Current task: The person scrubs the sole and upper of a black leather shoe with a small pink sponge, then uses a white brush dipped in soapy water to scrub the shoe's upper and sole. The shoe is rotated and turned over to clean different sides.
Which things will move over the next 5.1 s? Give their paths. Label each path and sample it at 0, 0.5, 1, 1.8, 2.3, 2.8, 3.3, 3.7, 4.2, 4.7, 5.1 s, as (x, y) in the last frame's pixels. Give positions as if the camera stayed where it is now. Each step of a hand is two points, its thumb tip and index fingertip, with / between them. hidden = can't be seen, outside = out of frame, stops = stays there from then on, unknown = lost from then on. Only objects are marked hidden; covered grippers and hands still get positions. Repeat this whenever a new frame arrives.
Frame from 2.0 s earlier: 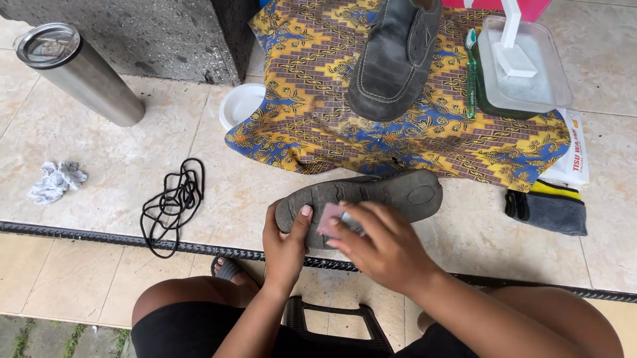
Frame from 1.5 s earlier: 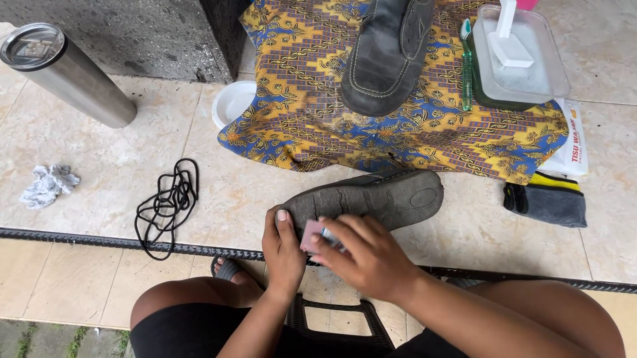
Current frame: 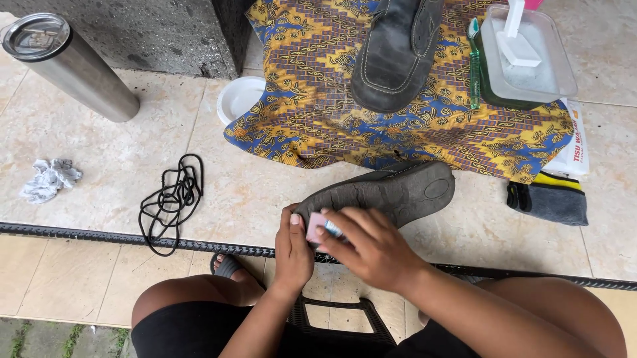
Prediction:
black leather shoe: (373, 201) (369, 201) (360, 196) (362, 204) (371, 214) (325, 190) (330, 187) (340, 211) (337, 211) (345, 208) (351, 203)
small pink brush with black bristles: (326, 230) (343, 210) (444, 160) (414, 165) (442, 163) (450, 179) (440, 184) (446, 180) (419, 193) (425, 185) (419, 186)
left hand: (293, 217)/(309, 217) (289, 216)/(307, 217) (276, 208)/(296, 215) (280, 212)/(302, 211) (346, 276)/(314, 240) (278, 239)/(245, 204) (297, 241)/(253, 200) (314, 253)/(281, 235) (303, 239)/(293, 229) (337, 201)/(345, 184) (368, 193)/(336, 175)
right hand: (324, 245)/(319, 233) (338, 224)/(337, 217) (431, 164)/(439, 154) (403, 178)/(408, 164) (435, 167)/(437, 153) (442, 173)/(440, 171) (431, 178)/(429, 172) (442, 173)/(439, 169) (407, 204)/(404, 192) (414, 191)/(408, 178) (409, 191)/(406, 179)

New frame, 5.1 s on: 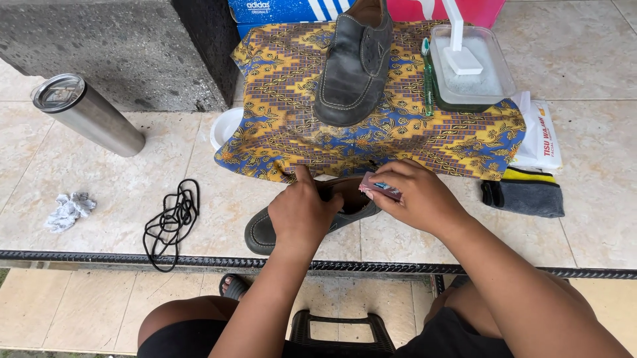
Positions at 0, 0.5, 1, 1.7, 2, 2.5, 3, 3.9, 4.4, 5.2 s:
black leather shoe: (323, 209) (317, 212) (314, 209) (307, 182) (285, 167) (341, 181) (356, 193) (358, 187) (350, 205) (337, 206)
small pink brush with black bristles: (380, 188) (377, 187) (380, 185) (357, 196) (341, 197) (406, 180) (411, 175) (415, 164) (403, 183) (399, 181)
left hand: (339, 198)/(308, 185) (278, 214)/(298, 214) (294, 212)/(290, 195) (339, 205)/(354, 170) (320, 186)/(330, 150) (376, 213)/(392, 206) (357, 230)/(352, 228) (368, 213)/(324, 162) (348, 214)/(322, 192) (341, 206)/(310, 191)
right hand: (371, 193)/(369, 183) (368, 196)/(370, 187) (370, 190)/(370, 177) (349, 210)/(353, 205) (336, 211)/(338, 208) (409, 165)/(393, 151) (392, 221)/(384, 146) (373, 188)/(393, 139) (374, 205)/(385, 164) (364, 201)/(381, 155)

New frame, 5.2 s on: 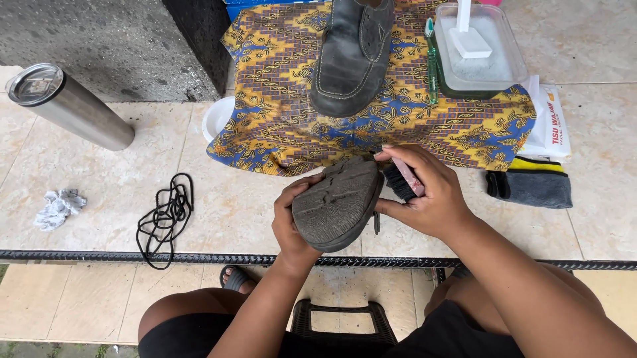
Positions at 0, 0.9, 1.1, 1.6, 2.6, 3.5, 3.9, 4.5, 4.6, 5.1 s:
black leather shoe: (336, 204) (270, 185) (274, 188) (291, 186) (281, 193) (307, 184) (308, 186) (306, 186) (309, 187) (304, 201)
small pink brush with black bristles: (402, 178) (378, 185) (391, 195) (343, 195) (399, 194) (386, 181) (358, 185) (386, 174) (411, 171) (400, 172)
left hand: (340, 203)/(307, 188) (255, 183)/(234, 191) (269, 185)/(239, 190) (309, 188)/(263, 187) (249, 175)/(252, 196) (282, 180)/(294, 193) (286, 186)/(296, 197) (284, 188)/(292, 197) (283, 191)/(292, 202) (271, 219)/(230, 225)
right hand: (365, 199)/(383, 150) (352, 198)/(374, 174) (382, 204)/(390, 185) (341, 217)/(337, 207) (400, 206)/(394, 180) (385, 200)/(380, 155) (356, 203)/(357, 163) (398, 187)/(381, 168) (422, 187)/(404, 163) (405, 161)/(394, 144)

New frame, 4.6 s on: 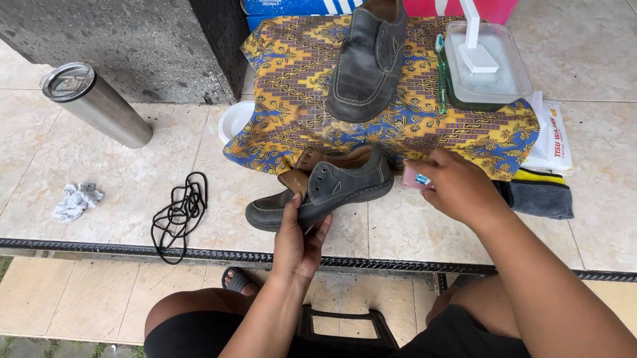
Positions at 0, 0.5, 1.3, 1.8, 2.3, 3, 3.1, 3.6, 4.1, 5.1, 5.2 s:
black leather shoe: (320, 189) (314, 202) (319, 201) (319, 201) (319, 201) (363, 203) (364, 201) (355, 205) (361, 203) (365, 204) (368, 204)
small pink brush with black bristles: (418, 176) (408, 177) (417, 178) (429, 124) (430, 108) (430, 95) stops
left hand: (298, 191)/(304, 202) (284, 217)/(243, 223) (432, 207)/(401, 168) (436, 151)/(412, 124) (386, 181)/(387, 166) (345, 232)/(318, 195) (352, 230)/(324, 192) (344, 234)/(309, 192) (346, 236)/(309, 193) (347, 237)/(313, 192) (349, 239)/(318, 193)
right hand: (429, 191)/(411, 168) (414, 165)/(403, 150) (431, 173)/(424, 161) (441, 149)/(443, 126) (431, 137)/(447, 111) (432, 132)/(458, 110) (426, 142)/(445, 126) (355, 215)/(365, 187) (386, 194)/(384, 178) (420, 138)/(411, 137) (464, 80)/(453, 76)

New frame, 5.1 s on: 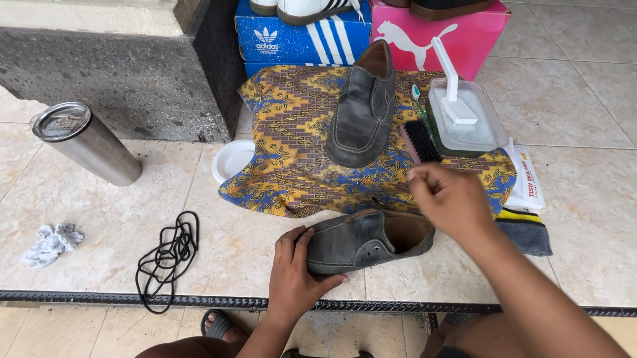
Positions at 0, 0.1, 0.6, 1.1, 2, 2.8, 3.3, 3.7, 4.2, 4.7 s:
black leather shoe: (363, 242) (365, 241) (363, 242) (382, 211) (364, 240) stops
white long-handled brush: (453, 87) (453, 87) (451, 80) (453, 83) (476, 96) (502, 123) (500, 130) (482, 138) (506, 147) (554, 220)
clear plastic tub of soapy water: (466, 118) (466, 118) (466, 118) (466, 118) (463, 112) (466, 112) (469, 110) (455, 117) (475, 123) (527, 181)
left hand: (346, 276)/(313, 230) (348, 278)/(317, 231) (348, 266)/(327, 234) (436, 214)/(426, 204) (470, 144)/(449, 130) (462, 147)/(447, 140) (457, 115)/(437, 107) (432, 115)/(417, 120) (455, 118)/(448, 131) (503, 180)/(490, 189)
right hand: (416, 180)/(407, 178) (453, 130)/(442, 125) (449, 51)/(450, 38) (446, 42)/(440, 30) (523, 50)/(510, 55) (537, 134)/(527, 124) (524, 130)/(511, 131) (501, 124)/(489, 130) (520, 137)/(507, 134) (586, 207)/(569, 196)

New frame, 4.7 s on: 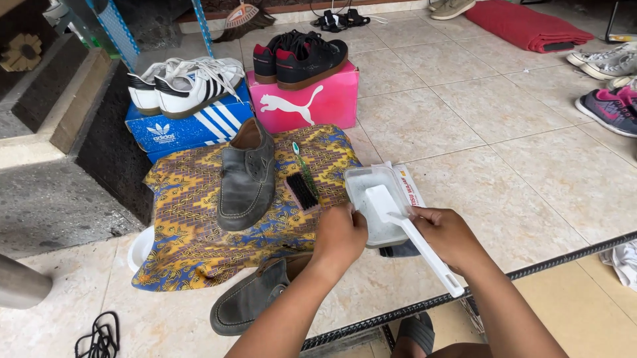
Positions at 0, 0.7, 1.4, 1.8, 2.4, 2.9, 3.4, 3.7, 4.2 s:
white long-handled brush: (408, 231) (420, 305) (390, 301) (387, 297) (385, 274) (374, 264) (379, 279) stops
clear plastic tub of soapy water: (380, 206) (390, 277) (367, 279) (366, 273) stops
left hand: (354, 214)/(354, 221) (372, 293)/(370, 303) (349, 296)/(352, 300) (350, 285)/(352, 279) (329, 305)/(324, 296) (353, 314)/(339, 294) (367, 310)/(344, 280) (366, 312)/(343, 281) (363, 312)/(344, 281)
right hand: (416, 217)/(411, 210) (425, 290)/(419, 282) (396, 288)/(393, 280) (391, 291)/(406, 273) (402, 298)/(400, 280) (389, 281)/(386, 266) (400, 302)/(396, 287) (393, 306)/(392, 288) (394, 306)/(391, 287)

